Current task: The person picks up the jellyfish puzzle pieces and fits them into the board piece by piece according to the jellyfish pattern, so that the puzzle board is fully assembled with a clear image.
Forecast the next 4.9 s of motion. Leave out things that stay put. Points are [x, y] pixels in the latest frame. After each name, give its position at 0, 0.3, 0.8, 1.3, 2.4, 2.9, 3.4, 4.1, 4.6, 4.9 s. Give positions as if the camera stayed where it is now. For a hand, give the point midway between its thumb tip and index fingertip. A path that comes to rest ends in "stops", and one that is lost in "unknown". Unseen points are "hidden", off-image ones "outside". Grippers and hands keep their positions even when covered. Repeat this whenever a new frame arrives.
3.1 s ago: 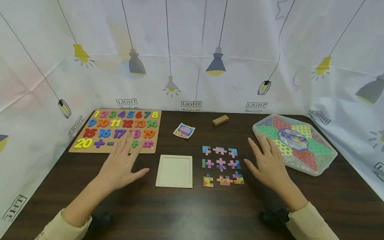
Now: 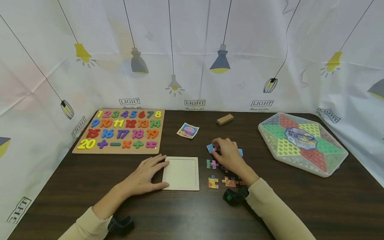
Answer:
blue and pink corner puzzle piece: [211, 148] [210, 148] [208, 148] [201, 152] [180, 164] [173, 164] stops
right hand: [218, 146] [218, 146] [218, 144] [211, 148] [191, 160] [185, 159] [184, 160] [183, 164] stops

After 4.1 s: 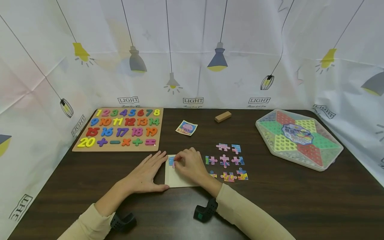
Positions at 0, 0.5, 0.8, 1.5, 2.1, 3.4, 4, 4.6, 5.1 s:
right hand: [182, 160] [181, 161] [181, 162] [181, 161] [189, 155] [228, 143] [230, 145] stops

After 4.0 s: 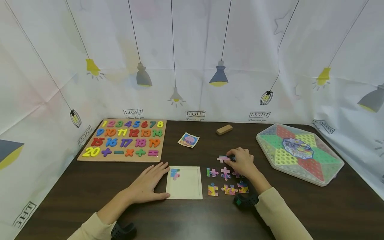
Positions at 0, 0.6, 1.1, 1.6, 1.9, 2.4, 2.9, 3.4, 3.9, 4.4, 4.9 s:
pink puzzle piece with jellyfish eyes: [223, 159] [223, 158] [224, 158] [222, 158] [221, 157] [211, 157] [196, 159] [187, 164] [185, 169] stops
right hand: [231, 156] [231, 156] [231, 156] [230, 156] [230, 155] [220, 155] [206, 157] [197, 161] [194, 165] stops

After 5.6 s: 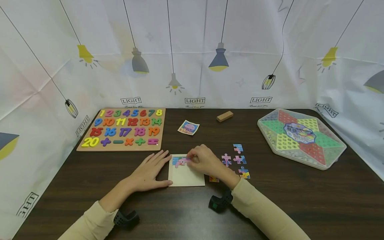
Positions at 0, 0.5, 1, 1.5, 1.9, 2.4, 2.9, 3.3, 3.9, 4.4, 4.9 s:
right hand: [194, 160] [193, 161] [194, 161] [193, 161] [193, 160] [194, 159] [202, 155] [212, 150] [227, 148] [238, 145] [243, 145]

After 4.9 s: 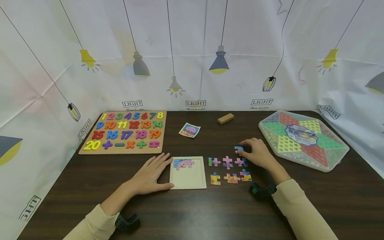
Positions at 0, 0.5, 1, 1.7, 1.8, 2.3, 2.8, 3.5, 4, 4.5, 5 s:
light blue corner puzzle piece with pink tab: [239, 150] [239, 150] [240, 150] [240, 149] [240, 149] [238, 149] [230, 149] [216, 153] [202, 156] [196, 159] [196, 161]
right hand: [244, 147] [243, 148] [244, 149] [244, 148] [244, 147] [245, 145] [238, 145] [224, 149] [211, 151] [205, 155] [203, 157]

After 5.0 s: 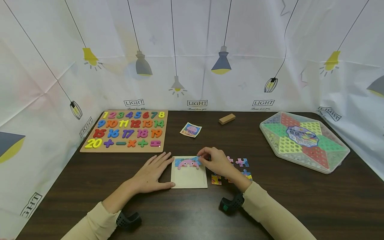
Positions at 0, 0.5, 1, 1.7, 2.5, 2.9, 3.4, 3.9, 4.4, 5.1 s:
right hand: [205, 157] [204, 158] [203, 159] [204, 158] [204, 160] [204, 159] [212, 157] [221, 157] [223, 161] [223, 161]

